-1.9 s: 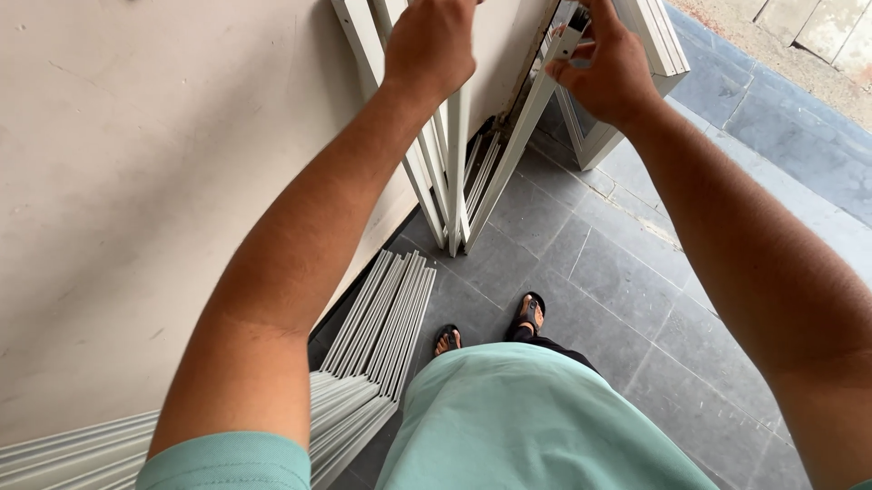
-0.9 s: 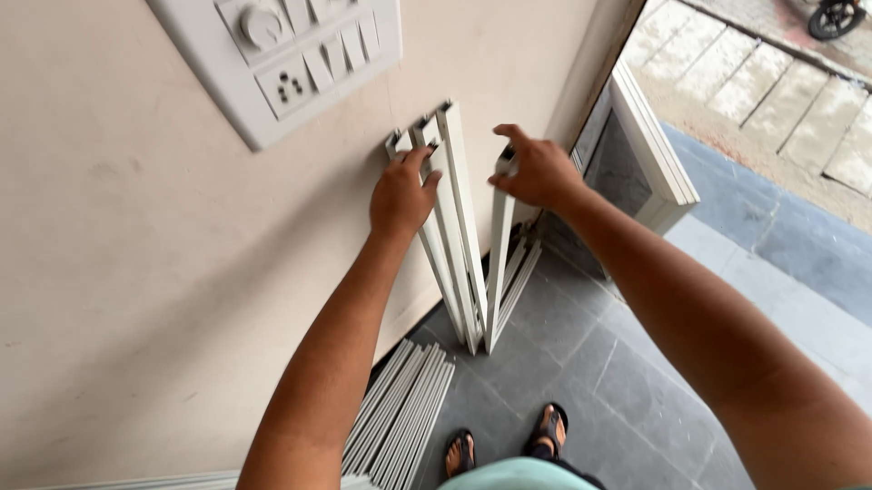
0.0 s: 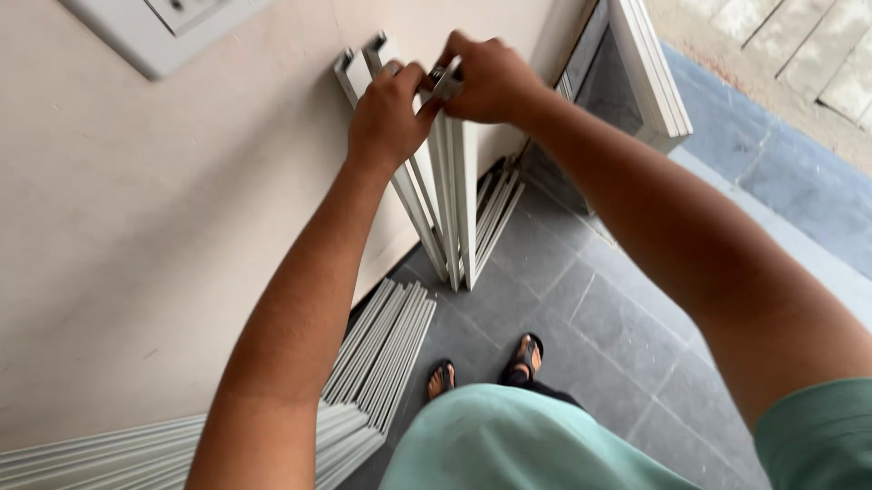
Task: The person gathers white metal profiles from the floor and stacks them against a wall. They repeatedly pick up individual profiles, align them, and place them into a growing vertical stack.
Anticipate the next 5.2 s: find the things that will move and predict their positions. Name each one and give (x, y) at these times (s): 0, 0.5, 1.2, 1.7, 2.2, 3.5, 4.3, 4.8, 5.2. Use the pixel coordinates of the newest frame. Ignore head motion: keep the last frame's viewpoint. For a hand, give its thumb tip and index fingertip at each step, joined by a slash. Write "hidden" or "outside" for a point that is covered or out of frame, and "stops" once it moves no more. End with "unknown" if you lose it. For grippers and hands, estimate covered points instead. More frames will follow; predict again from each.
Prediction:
white metal profile: (467, 191) (535, 194) (570, 223) (588, 216) (591, 217) hidden (572, 206) (575, 199) (567, 201)
white metal profile: (454, 191) (524, 192) (560, 216) (580, 208) (584, 209) hidden (559, 204) (564, 194) (555, 196)
white metal profile: (441, 191) (496, 194) (548, 224) (566, 215) (573, 212) (553, 217) (562, 204) (564, 189) (550, 193)
white metal profile: (418, 170) (418, 170) (418, 170) (418, 170) (418, 170) (418, 170) (418, 170) (475, 150) (462, 161)
left hand: (438, 98)/(424, 87) (537, 95)/(515, 81) (622, 104)/(611, 94) (620, 112)/(602, 95) (615, 128)/(605, 88) (615, 119)/(611, 105) (616, 81)/(600, 32) (427, 25)/outside (416, 41)/(425, 36)
right hand: (447, 107)/(453, 60) (577, 122)/(604, 96) (629, 159)/(663, 132) (649, 151)/(681, 130) (643, 150)/(672, 133) unknown

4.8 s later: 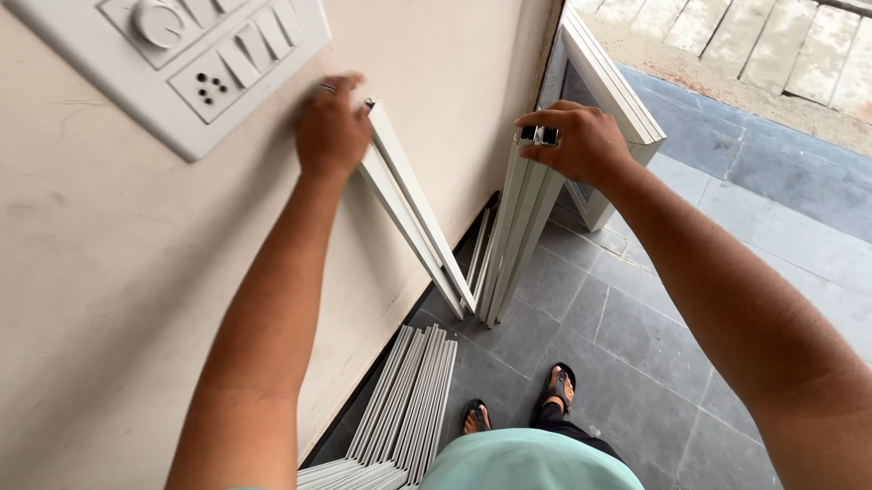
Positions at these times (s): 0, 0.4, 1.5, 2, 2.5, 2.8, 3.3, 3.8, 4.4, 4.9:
white metal profile: (523, 231) (520, 228) hidden (502, 238) (487, 223) (475, 216) (469, 217) (435, 189) stops
white metal profile: (510, 229) (505, 224) hidden (485, 235) (469, 223) (458, 220) (454, 222) (439, 218) stops
white metal profile: (500, 225) (495, 220) hidden (473, 235) (454, 222) (446, 220) (442, 223) (424, 218) stops
white metal profile: (417, 204) (410, 213) (466, 249) (454, 245) (437, 221) (429, 215) (432, 224) (414, 218) stops
left hand: (361, 110)/(358, 84) (355, 124)/(362, 119) (498, 170)/(503, 176) (453, 162)/(462, 150) (413, 145)/(409, 122) (379, 137)/(389, 104) (374, 152)/(385, 114) (402, 232)/(365, 220) outside outside

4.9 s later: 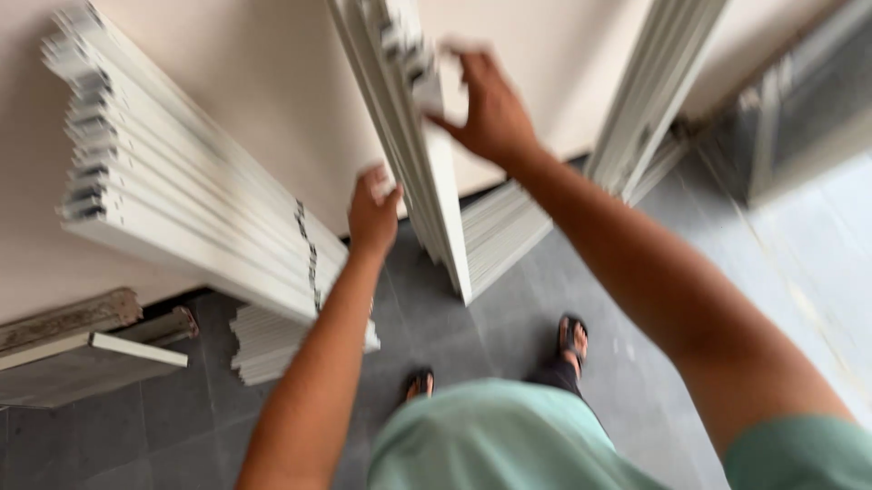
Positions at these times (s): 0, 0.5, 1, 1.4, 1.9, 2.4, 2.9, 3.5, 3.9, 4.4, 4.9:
white metal profile: (668, 95) (668, 95) (668, 95) (668, 95) (668, 95) (668, 95) (662, 116) (664, 87) stops
white metal profile: (654, 93) (654, 93) (654, 93) (654, 93) (654, 93) (654, 93) (654, 93) (654, 93) (661, 85) (680, 113) (676, 152)
white metal profile: (443, 197) (480, 222) (516, 246) (650, 297) (751, 314) (776, 206) (794, 171) (817, 142) (826, 143) (823, 170) (811, 200)
left hand: (400, 189)/(383, 168) (367, 233)/(358, 211) (399, 251)/(393, 234) (465, 271)/(465, 254) (563, 244)/(561, 227) (725, 66)/(722, 34) outside outside outside outside (836, 51)/(863, 17)

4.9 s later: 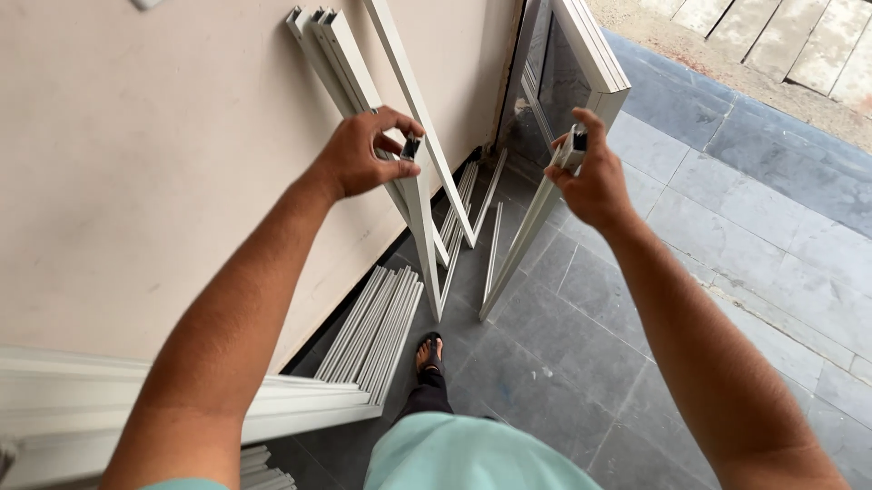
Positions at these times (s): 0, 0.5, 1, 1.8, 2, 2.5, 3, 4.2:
white metal profile: (424, 234) (471, 342) (481, 433) (487, 417) (492, 421) outside outside outside
white metal profile: (526, 234) (530, 377) outside (507, 486) outside outside outside outside
left hand: (421, 174)/(422, 137) (487, 321)/(481, 274) (503, 472)/(492, 419) (535, 436)/(513, 397) (538, 457)/(508, 405) outside outside outside
right hand: (549, 170)/(575, 112) (548, 309)/(569, 252) (499, 459)/(513, 413) (511, 421)/(513, 396) (519, 423)/(524, 406) outside outside outside

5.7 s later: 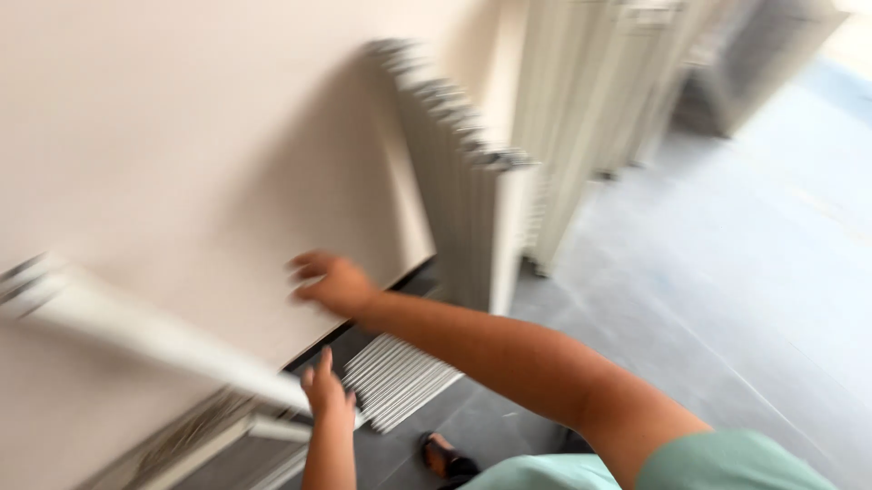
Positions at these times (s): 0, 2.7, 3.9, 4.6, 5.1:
white metal profile: hidden (783, 176) (668, 214) (653, 250) (642, 197)
white metal profile: hidden (565, 169) (565, 169) (543, 182) (552, 180)
left hand: (327, 352)/(312, 364) (613, 137)/(613, 91) (539, 183)/(513, 160) (555, 168)/(520, 154) (550, 126)/(525, 121)
right hand: (301, 300)/(296, 269) outside (689, 144)/(719, 105) (677, 204)/(704, 174) (637, 154)/(663, 109)

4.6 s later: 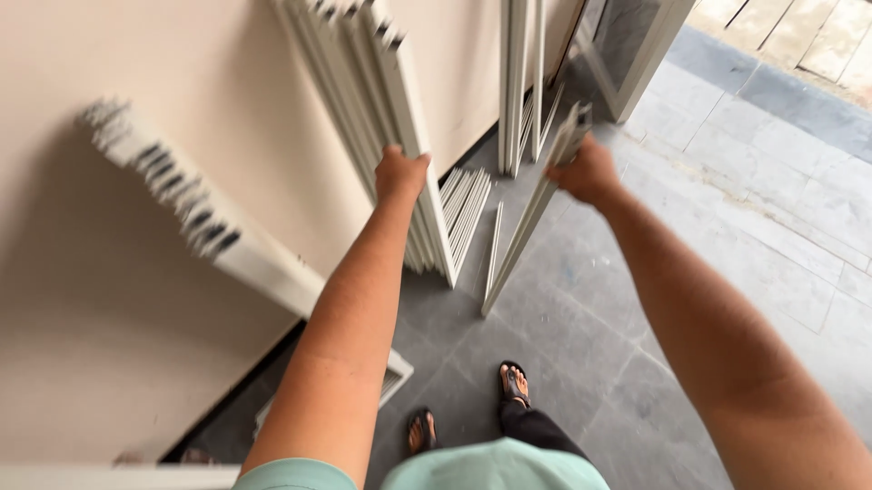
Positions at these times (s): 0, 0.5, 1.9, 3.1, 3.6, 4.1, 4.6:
white metal profile: (531, 218) (510, 170) (485, 166) (412, 141) stops
white metal profile: (420, 170) (432, 168) (502, 281) (489, 171) (524, 158) (526, 122) (578, 94)
left hand: (427, 155)/(395, 147) (421, 116)/(396, 114) (500, 230)/(477, 235) (475, 144)/(450, 145) (524, 113)/(493, 93) (450, 124)/(442, 128) (502, 20)/(491, 16)
right hand: (543, 172)/(561, 141) (497, 131)/(513, 86) (462, 116)/(483, 89) (411, 109)/(410, 84) (504, 164)/(499, 132) (520, 111)/(525, 88) (577, 90)/(576, 78)

